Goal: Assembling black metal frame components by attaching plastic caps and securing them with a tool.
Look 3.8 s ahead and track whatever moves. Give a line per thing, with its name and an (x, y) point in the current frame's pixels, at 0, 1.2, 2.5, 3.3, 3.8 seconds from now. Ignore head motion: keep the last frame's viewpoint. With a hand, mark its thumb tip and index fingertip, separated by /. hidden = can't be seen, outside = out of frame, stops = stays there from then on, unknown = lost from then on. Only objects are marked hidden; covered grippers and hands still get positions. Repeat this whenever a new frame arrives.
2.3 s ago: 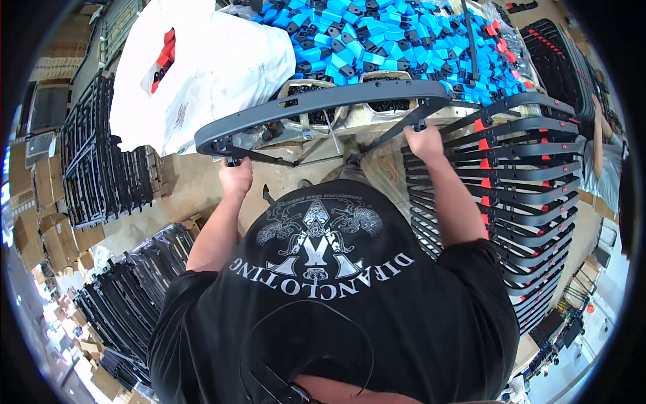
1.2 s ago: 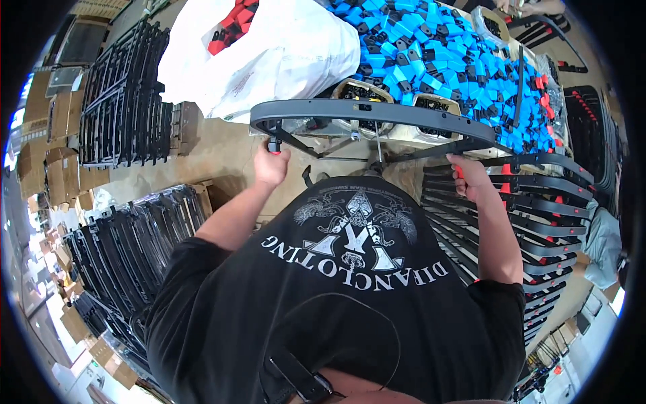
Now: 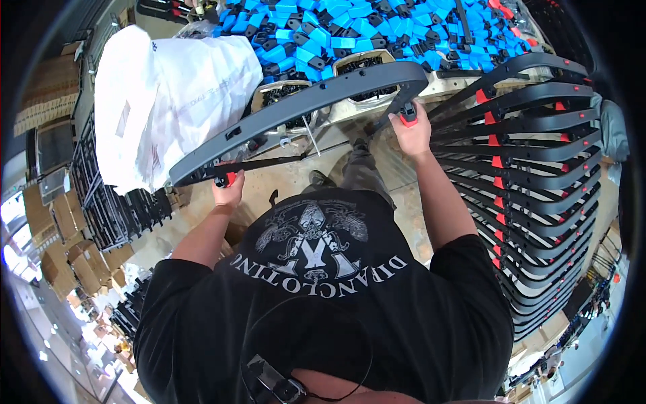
black metal frame with red caps: (298, 104) (275, 103) (261, 118) (266, 117) (251, 123)
left hand: (243, 171)/(234, 163) (267, 154)/(258, 146) (235, 131)/(223, 120) (229, 140)/(227, 128) (267, 111)/(271, 79)
right hand: (392, 117)/(405, 104) (238, 52)/(249, 41) (244, 52)/(259, 41) (241, 51)/(259, 43) (233, 27)/(249, 16)

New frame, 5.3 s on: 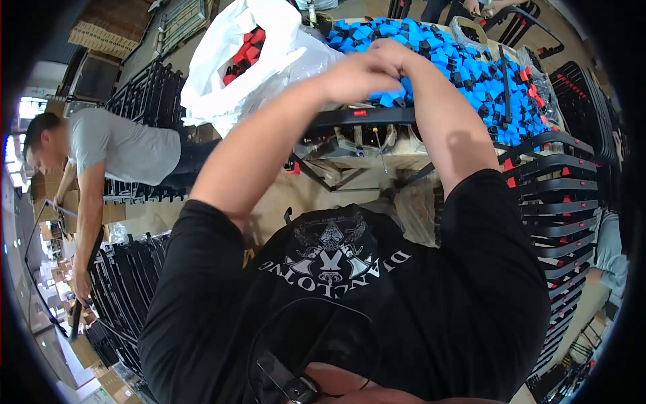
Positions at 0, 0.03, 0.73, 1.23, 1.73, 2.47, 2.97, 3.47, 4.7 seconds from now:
black metal frame with red caps: (367, 115) (367, 115) (373, 119) (365, 193) (421, 258) (391, 320) outside outside (499, 399)
small red plastic insert: (360, 113) (360, 113) (358, 116) (342, 182) (400, 237) (375, 283) (406, 380) outside (494, 374)
left hand: (397, 101)/(389, 93) (383, 89)/(375, 87) (355, 116)/(359, 115) (337, 193)/(339, 180) (365, 256)/(370, 246) (324, 278)/(313, 276) (387, 376)/(385, 377) outside (476, 403)/outside
right hand: (359, 58)/(366, 58) (357, 60)/(364, 59) (360, 61)/(370, 60) (355, 111)/(362, 110) (452, 197)/(457, 183) (455, 341)/(446, 339) outside outside (529, 389)/(529, 386)

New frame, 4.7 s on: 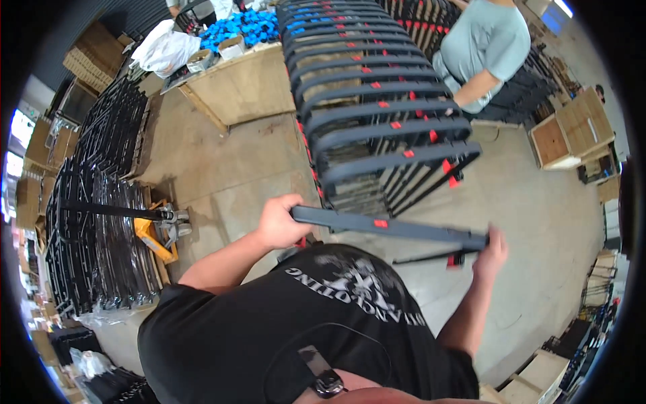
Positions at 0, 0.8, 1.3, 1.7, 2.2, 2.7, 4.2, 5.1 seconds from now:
black metal frame with red caps: (389, 227) (419, 180) (417, 178) (399, 209) stops
bare black metal frame: hidden hidden hidden hidden hidden (61, 221) (66, 265) (45, 289)
small red plastic insert: (381, 223) (379, 168) (379, 168) (401, 176) hidden hidden hidden hidden
left hand: (313, 223)/(301, 218) (353, 203)/(343, 203) (352, 200)/(337, 192) (289, 240)/(278, 233) (226, 260)/(225, 266) (199, 254)/(200, 260) (107, 319)/(109, 320) (63, 317)/(66, 314)
right hand: (490, 230)/(488, 228) (477, 148)/(471, 150) (484, 159)/(477, 160) (417, 284)/(417, 276) (339, 247)/(338, 241) (272, 181)/(272, 180) (65, 227)/(68, 225) (30, 258)/(31, 257)

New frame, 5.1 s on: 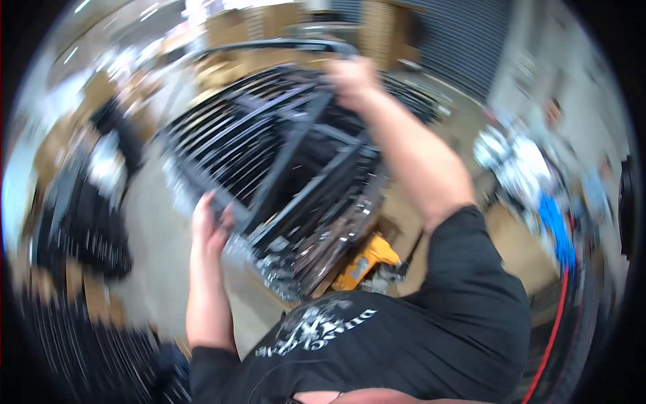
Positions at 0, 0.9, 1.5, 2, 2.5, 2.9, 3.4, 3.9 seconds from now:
bare black metal frame: (257, 126) (347, 350) (462, 374) (532, 320) (517, 313) (519, 285) (521, 258) (543, 243)
left hand: (212, 191)/(223, 199) (340, 342)/(349, 338) (358, 397)/(356, 394) (387, 364)/(386, 367) (439, 319)/(438, 318) (509, 237)/(508, 234) (512, 211)/(507, 215) (529, 197)/(527, 202)
right hand: (326, 67)/(332, 74) (511, 323)/(517, 279) (444, 388)/(439, 379) (515, 326)/(515, 318) (506, 290)/(510, 281) (510, 251)/(515, 240) (553, 282)/(549, 288) (573, 260)/(570, 268)

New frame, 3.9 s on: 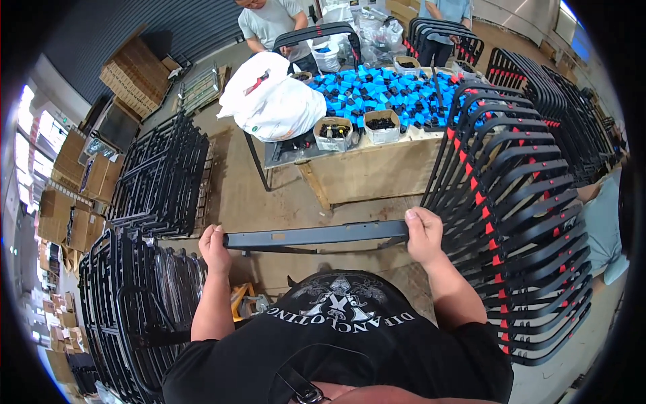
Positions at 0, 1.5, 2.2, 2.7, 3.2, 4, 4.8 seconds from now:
bare black metal frame: (318, 235) (338, 132) (335, 114) (339, 113) (337, 112) (339, 113) (346, 114)
left hand: (220, 225)/(221, 239) (274, 128)/(275, 139) (274, 111)/(275, 119) (320, 93)/(312, 99) (319, 97)/(311, 104) (320, 96)/(311, 104) (315, 100)/(305, 106)
right hand: (408, 212)/(413, 227) (392, 101)/(397, 112) (392, 89)/(393, 100) (395, 89)/(396, 99) (377, 140)/(377, 137) (374, 135)/(373, 130) (371, 124)/(370, 123)

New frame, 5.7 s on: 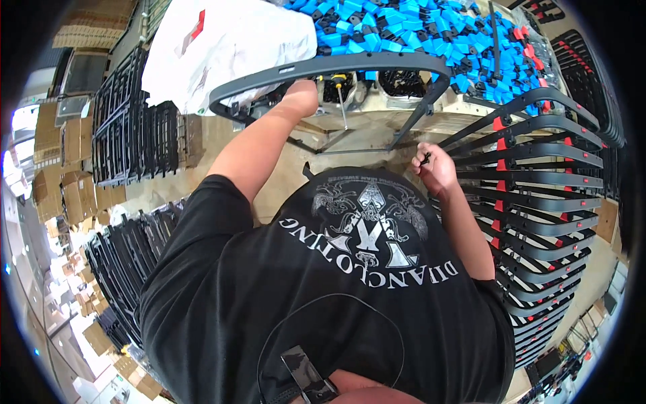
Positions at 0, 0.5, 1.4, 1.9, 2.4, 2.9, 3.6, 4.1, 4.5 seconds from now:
handful of small black fasteners: (425, 160) (429, 178) (424, 177) (430, 183) (420, 161) (395, 118) (410, 134) (416, 171) hidden
left hand: (309, 100)/(310, 97) (339, 96)/(331, 85) (328, 94)/(324, 83) (320, 90)/(320, 80) (321, 79)/(314, 73) (389, 122)/(387, 101) (197, 58)/(194, 56) (235, 41)/(222, 34) (222, 39)/(207, 20)
right hand: (426, 146)/(421, 147) (430, 169)/(429, 175) (423, 172)/(420, 174) (430, 171)/(428, 176) (418, 145)/(416, 151) (396, 98)/(381, 106) (404, 118)/(398, 124) (421, 161)/(415, 162) (414, 185)/(412, 182)

